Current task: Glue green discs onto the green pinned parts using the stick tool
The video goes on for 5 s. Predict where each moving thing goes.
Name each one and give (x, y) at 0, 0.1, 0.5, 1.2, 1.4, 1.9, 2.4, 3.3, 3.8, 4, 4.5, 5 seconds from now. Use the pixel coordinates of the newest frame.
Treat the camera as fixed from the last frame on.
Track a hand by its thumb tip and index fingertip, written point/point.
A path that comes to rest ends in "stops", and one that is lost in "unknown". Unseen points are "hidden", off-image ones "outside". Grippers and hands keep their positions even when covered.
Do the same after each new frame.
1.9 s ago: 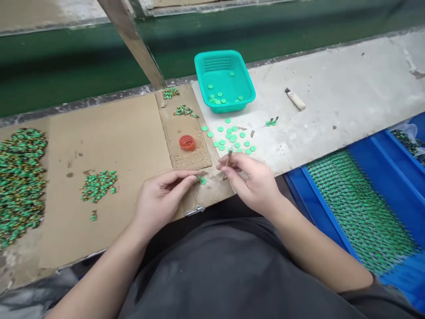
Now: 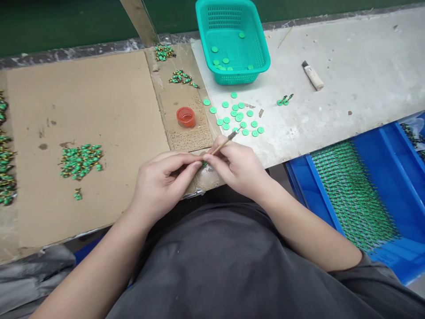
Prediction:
thin wooden glue brush: (221, 145) (219, 146) (209, 142) (227, 155) (225, 155) (226, 152) (237, 143) (226, 146) (218, 148) (209, 154) (252, 136) (249, 141)
left hand: (199, 164)/(203, 164) (199, 164)/(203, 164) (198, 164)/(202, 164) (200, 164)/(205, 163) (200, 164)/(206, 163) (197, 165)/(203, 164) (201, 165)/(202, 164) (201, 164)/(199, 169) (202, 164)/(199, 171) (199, 164)/(197, 172) (190, 164)/(199, 163) (165, 158)/(178, 152)
right hand: (203, 156)/(209, 166) (202, 156)/(208, 166) (201, 154)/(207, 162) (205, 159)/(212, 172) (204, 160)/(211, 171) (208, 158)/(213, 169) (216, 158)/(221, 168) (201, 157)/(208, 168) (201, 157)/(208, 168) (199, 159)/(204, 169) (218, 146)/(227, 159) (222, 151)/(228, 160)

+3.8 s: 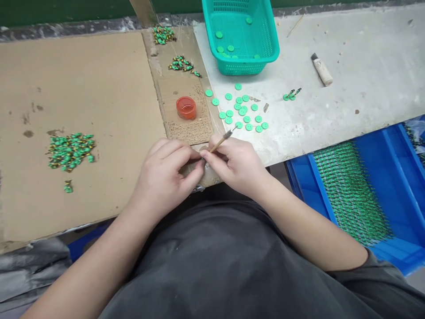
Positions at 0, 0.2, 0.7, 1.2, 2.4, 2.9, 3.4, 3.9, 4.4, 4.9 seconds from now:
thin wooden glue brush: (220, 143) (210, 148) (257, 131) (254, 136) (265, 188) (266, 190) (270, 196) (267, 185) (265, 180) (259, 176)
green disc: (205, 160) (205, 160) (205, 160) (205, 160) (205, 171) (204, 172) (203, 177) stops
small green and gold pinned part: hidden hidden (200, 160) (200, 160) (199, 171) (205, 185) (202, 189) stops
left hand: (202, 159)/(199, 166) (199, 158)/(197, 167) (190, 158)/(200, 158) (162, 151)/(177, 145) (186, 171)/(196, 176) (189, 189)/(204, 184) (202, 179)/(200, 186) (208, 176)/(199, 189) (205, 179)/(198, 191) (208, 178)/(197, 193)
right hand: (202, 151)/(209, 164) (200, 153)/(205, 164) (221, 140)/(229, 154) (225, 145)/(230, 155) (202, 187)/(205, 177) (189, 197)/(206, 184) (186, 207)/(204, 191) (185, 210)/(213, 189) (189, 210)/(211, 190) (192, 202)/(212, 189)

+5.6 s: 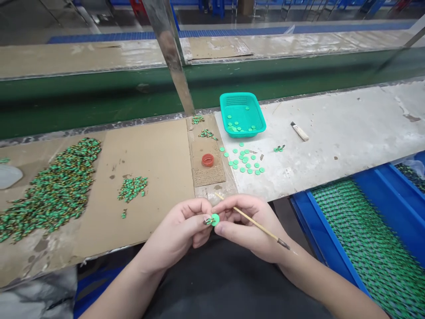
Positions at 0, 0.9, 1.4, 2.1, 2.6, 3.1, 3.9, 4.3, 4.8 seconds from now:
thin wooden glue brush: (258, 225) (256, 233) (252, 214) (263, 229) (289, 205) (333, 188) (353, 202) (320, 191) (277, 180)
green disc: (215, 220) (219, 221) (224, 207) (231, 205) (267, 155) (274, 146) (272, 151) stops
small green and gold pinned part: (208, 222) (210, 214) (218, 199) (222, 201) (273, 152) (278, 144) (274, 149) stops
left hand: (219, 214)/(207, 228) (215, 218)/(206, 239) (216, 213)/(212, 231) (218, 199)/(213, 197) (273, 150)/(265, 152) (280, 144)/(273, 146) (266, 167)/(264, 169) (224, 185)/(220, 189) (200, 198)/(198, 206)
right hand: (211, 236)/(213, 217) (208, 233)/(215, 222) (224, 203)/(219, 215) (226, 212)/(229, 205) (289, 189)/(281, 175) (322, 188)/(308, 197) (350, 193)/(329, 191) (320, 184)/(307, 189) (270, 178)/(263, 178)

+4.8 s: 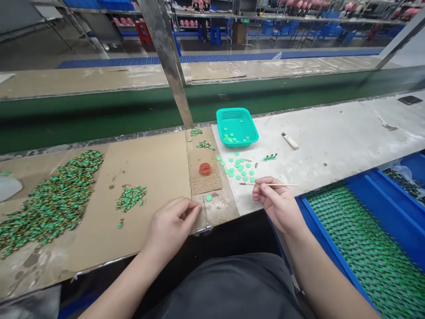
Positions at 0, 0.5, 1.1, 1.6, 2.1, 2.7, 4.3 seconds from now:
thin wooden glue brush: (268, 184) (235, 142) (222, 154) (219, 155) (235, 183) (230, 190) (217, 170)
left hand: (197, 205)/(195, 214) (197, 208)/(205, 201) (201, 217)/(210, 206) (201, 217)/(210, 204) (202, 221)/(210, 205) (203, 225)/(211, 208) (206, 223)/(212, 206)
right hand: (261, 182)/(256, 183) (225, 142)/(229, 148) (203, 162)/(206, 169) (202, 162)/(205, 170) (219, 187)/(216, 188) (217, 192)/(212, 188) (210, 173)/(206, 175)

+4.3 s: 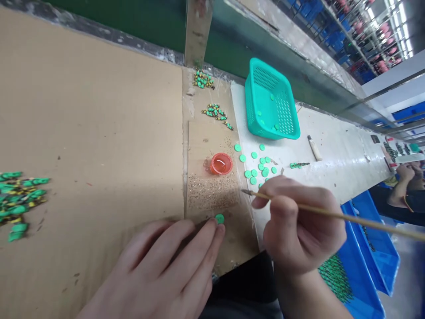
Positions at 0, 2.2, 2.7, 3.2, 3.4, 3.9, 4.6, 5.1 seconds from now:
thin wooden glue brush: (325, 213) (296, 220) (291, 272) (296, 267) (299, 268) (317, 232) (315, 223) (354, 253)
left hand: (208, 265)/(223, 235) (209, 268)/(224, 236) (207, 268)/(224, 243) (205, 271)/(222, 241) (202, 270)/(222, 241) (197, 264)/(226, 236) (216, 265)/(230, 250) unknown
right hand: (271, 198)/(263, 201) (241, 205)/(238, 208) (248, 245)/(239, 241) (243, 240)/(234, 238) (241, 239)/(232, 237) (278, 218)/(268, 227) (308, 223)/(278, 224) (340, 250)/(299, 237)

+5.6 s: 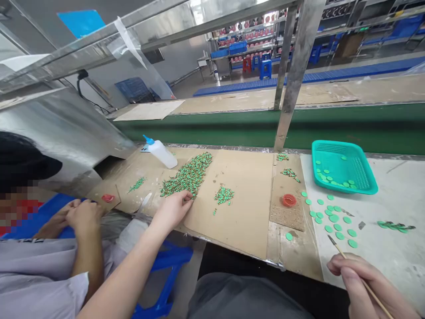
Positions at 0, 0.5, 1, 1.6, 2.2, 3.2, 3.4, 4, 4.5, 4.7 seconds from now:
thin wooden glue brush: (359, 276) (350, 285) (328, 263) (350, 259) (351, 242) (346, 246) (351, 244) (331, 230) (323, 225) (317, 222)
small green and gold pinned part: (193, 198) (216, 212) (287, 240) (291, 223) (294, 227) (296, 230) stops
left hand: (193, 201)/(191, 201) (212, 215)/(212, 209) (282, 239)/(284, 236) (287, 218)/(285, 222) (290, 224)/(292, 228) (292, 231)/(297, 232) stops
right hand: (340, 268)/(335, 271) (316, 255)/(308, 256) (291, 238)/(294, 252) (346, 251)/(339, 241) (341, 242)/(337, 243) (328, 239)/(333, 252) (328, 237)/(337, 251) (308, 228)/(314, 235) (298, 224)/(311, 234) (297, 223)/(306, 231)

